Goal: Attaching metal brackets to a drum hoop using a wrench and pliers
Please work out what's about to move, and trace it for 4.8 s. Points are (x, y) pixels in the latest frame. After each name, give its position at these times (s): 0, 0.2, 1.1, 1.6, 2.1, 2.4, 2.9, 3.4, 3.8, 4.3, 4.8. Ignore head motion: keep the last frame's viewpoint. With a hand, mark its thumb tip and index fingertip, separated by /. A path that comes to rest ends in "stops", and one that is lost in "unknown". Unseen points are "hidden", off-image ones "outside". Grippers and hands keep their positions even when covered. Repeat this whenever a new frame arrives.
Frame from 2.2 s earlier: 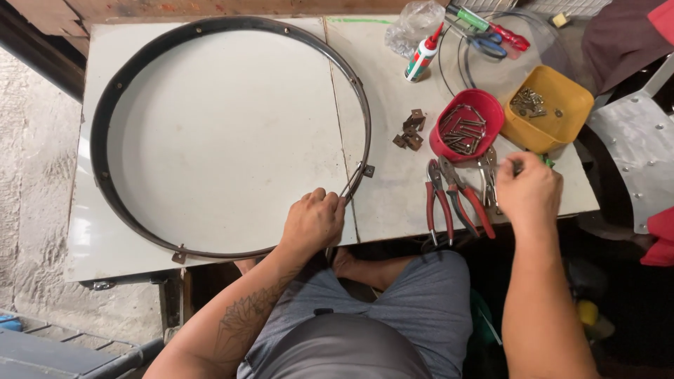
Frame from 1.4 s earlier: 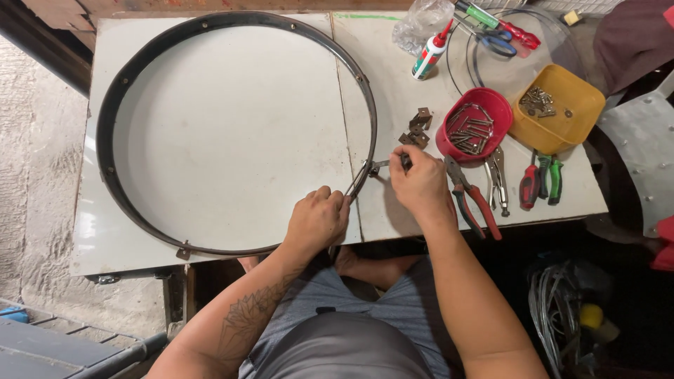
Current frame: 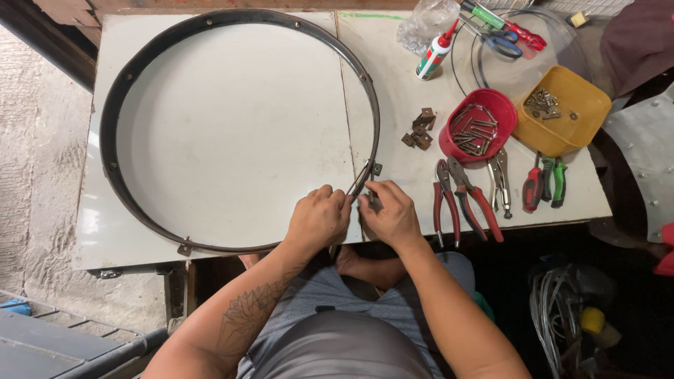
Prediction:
silver open-end wrench: (356, 185) (352, 182) hidden hidden (358, 181) (353, 183) (351, 187) (354, 163) (355, 167) (356, 173) (357, 179)
small dark open-end wrench: (371, 191) (369, 193) (372, 192) (364, 195) (360, 198) stops
left hand: (350, 198)/(336, 207) (349, 192)/(334, 203) (378, 135)/(366, 142) (372, 148)/(356, 160) (361, 171)/(347, 183) (352, 199)/(339, 205) (339, 210)/(327, 213) (351, 155)/(335, 164) (369, 131)/(356, 143) (371, 152)/(355, 165) (359, 190)/(343, 197)

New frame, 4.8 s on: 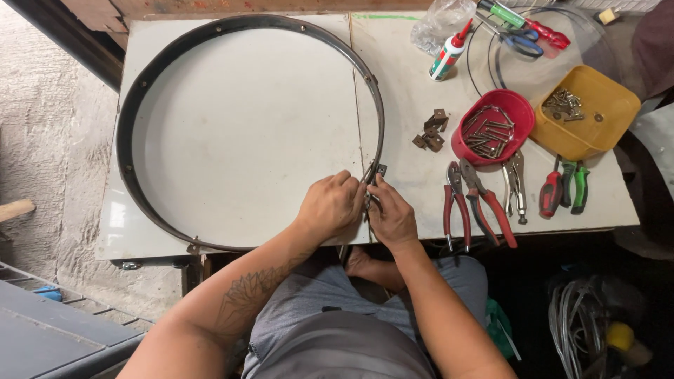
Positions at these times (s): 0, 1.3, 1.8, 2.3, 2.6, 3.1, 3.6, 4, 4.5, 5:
silver open-end wrench: (365, 179) (349, 194) (334, 197) (268, 190) (229, 182) (214, 174) (294, 175) (306, 189) (325, 180) hidden
small dark open-end wrench: (368, 200) (437, 176) (432, 187) stops
left hand: (367, 190)/(351, 196) (340, 214)/(334, 215) (325, 220)/(317, 229) (259, 210)/(257, 223) (215, 200)/(218, 215) (201, 191)/(206, 205) (283, 187)/(282, 198) (293, 202)/(290, 212) (327, 181)/(314, 188) (372, 141)/(357, 148)
right hand: (368, 200)/(368, 188) (406, 195)/(414, 185) (374, 193)/(380, 178) (339, 234)/(353, 219) (316, 257)/(326, 233) (369, 203)/(373, 193) (372, 184)/(375, 175) (373, 165)/(379, 143) (378, 173)/(377, 163) (379, 171)/(374, 162)

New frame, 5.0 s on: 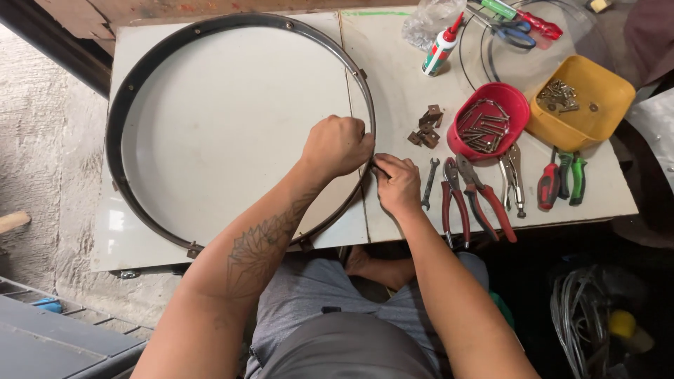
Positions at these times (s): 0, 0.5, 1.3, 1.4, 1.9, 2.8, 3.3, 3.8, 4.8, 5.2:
left hand: (368, 139)/(353, 147) (380, 117)/(367, 123) (336, 192)/(324, 201) (338, 186)/(323, 195) (366, 141)/(352, 148) (354, 183)/(338, 190) (373, 134)/(360, 140) (387, 107)/(374, 112) (346, 201)/(338, 205) (332, 194)/(324, 205)
right hand: (376, 168)/(371, 160) (379, 168)/(372, 160) (375, 167)/(370, 159) (376, 166)/(370, 158) (375, 168)/(372, 159) (374, 167)/(371, 159) (377, 168)/(373, 161) (376, 169)/(372, 161) (373, 167)/(371, 160) (415, 199)/(424, 187)

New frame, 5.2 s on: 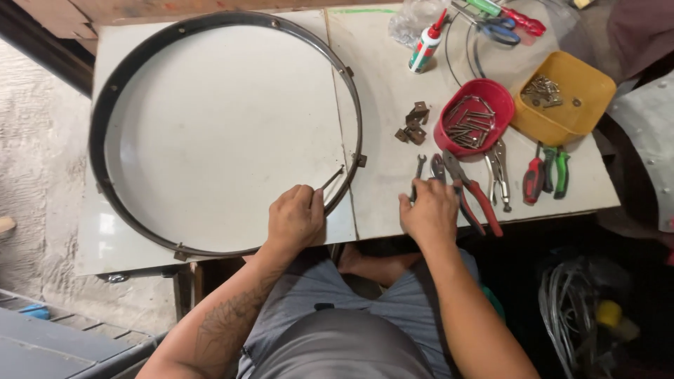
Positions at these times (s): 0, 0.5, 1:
small dark open-end wrench: (417, 178) (389, 185) (368, 178)
right hand: (401, 195)/(410, 183) (390, 197)/(396, 200) (375, 188)/(379, 194)

